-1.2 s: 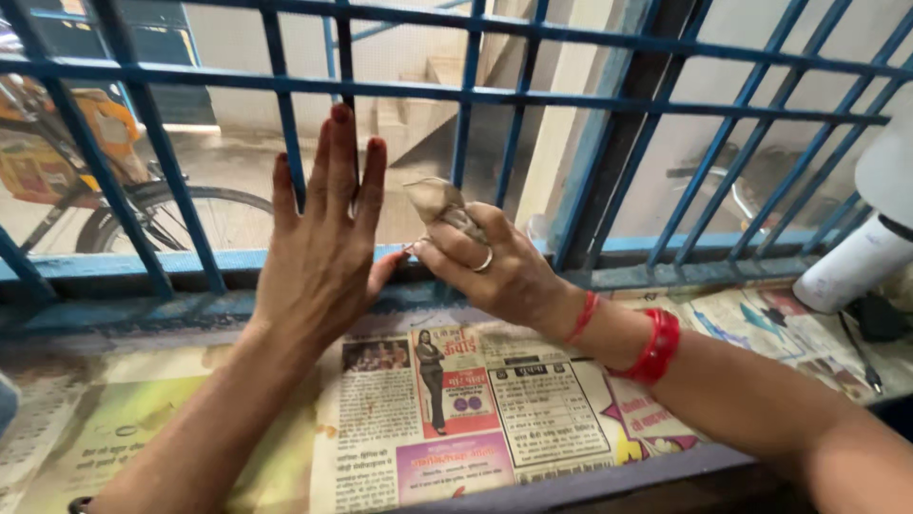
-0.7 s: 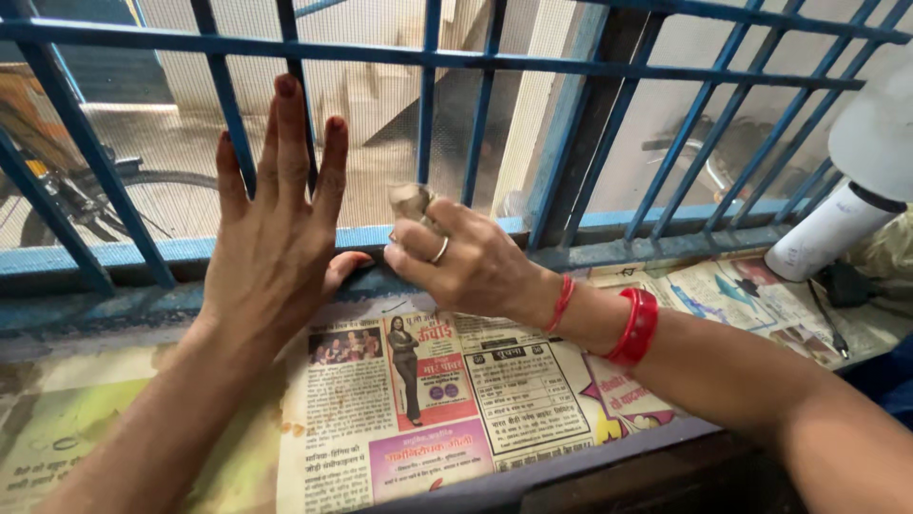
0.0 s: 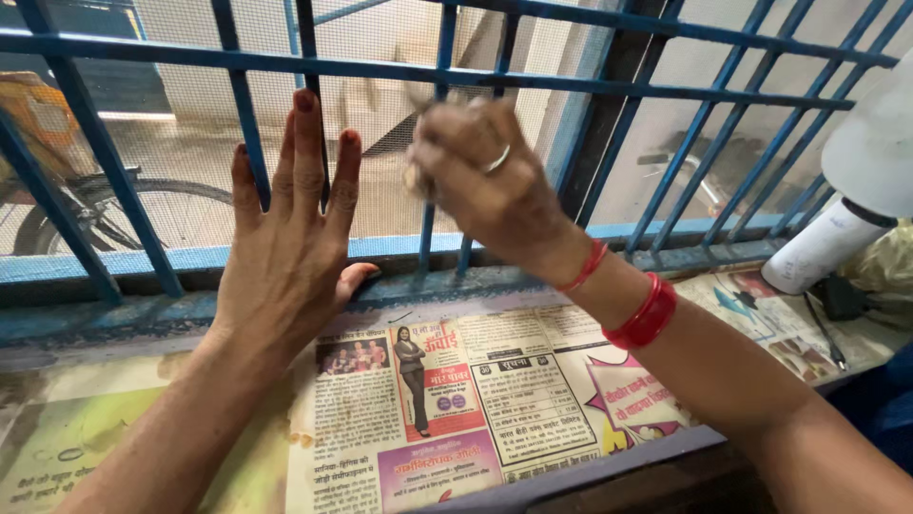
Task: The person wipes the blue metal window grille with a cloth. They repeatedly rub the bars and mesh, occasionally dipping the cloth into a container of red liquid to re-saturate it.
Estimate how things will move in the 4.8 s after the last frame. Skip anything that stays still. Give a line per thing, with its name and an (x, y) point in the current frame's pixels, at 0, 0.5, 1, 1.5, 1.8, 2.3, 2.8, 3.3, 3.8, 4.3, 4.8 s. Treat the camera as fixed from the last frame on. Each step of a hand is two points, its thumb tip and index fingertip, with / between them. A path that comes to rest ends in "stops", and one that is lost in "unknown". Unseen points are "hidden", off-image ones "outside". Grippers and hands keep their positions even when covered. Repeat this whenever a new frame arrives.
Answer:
crumpled beige cloth: (425, 136) (444, 164) (460, 212) (459, 208) (486, 137) (479, 156) (474, 146) (478, 154) (468, 210) (445, 276) (446, 258)
right hand: (405, 180)/(422, 169) (433, 196)/(441, 194) (454, 222)/(467, 234) (450, 240)/(466, 254) (468, 186)/(472, 189) (480, 159)/(479, 162) (475, 161)/(477, 165) (467, 184)/(476, 186) (462, 213)/(478, 213) (437, 298)/(452, 283) (436, 289)/(431, 280)

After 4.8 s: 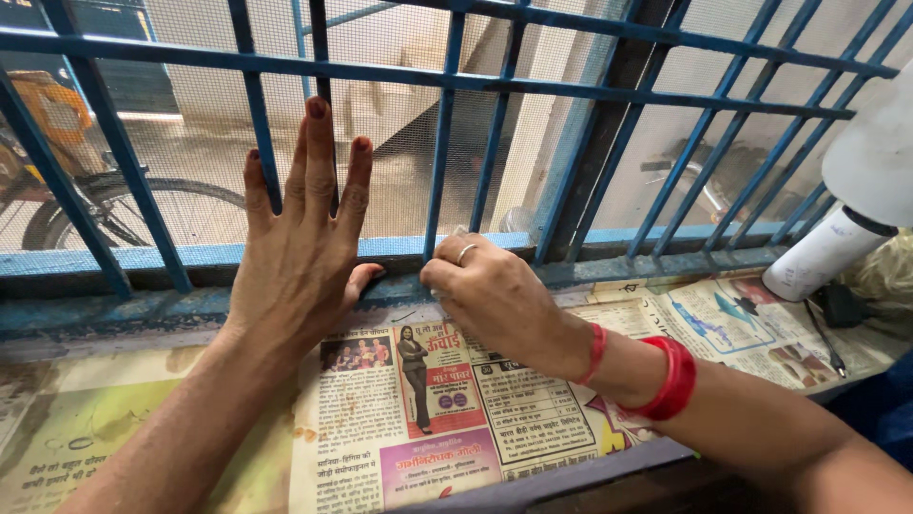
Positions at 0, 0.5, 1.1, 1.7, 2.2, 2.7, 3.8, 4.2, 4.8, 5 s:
crumpled beige cloth: (451, 257) hidden hidden hidden (512, 271) (531, 278) (545, 286) (372, 276) (344, 298) (384, 294)
left hand: (385, 287)/(358, 142) (384, 284)/(359, 141) (387, 286)/(361, 143) (386, 281)/(366, 140) (388, 286)/(367, 144) (388, 286)/(367, 147) (388, 289)/(368, 147) (338, 262)/(366, 162) (296, 272)/(283, 178) (299, 275)/(286, 181)
right hand: (440, 287)/(435, 279) (433, 291)/(436, 282) (427, 295)/(428, 288) (418, 292)/(417, 287) (491, 279)/(493, 278) (531, 266)/(529, 272) (527, 269)/(520, 275) (377, 318)/(366, 277) (353, 304)/(332, 290) (380, 297)/(378, 288)

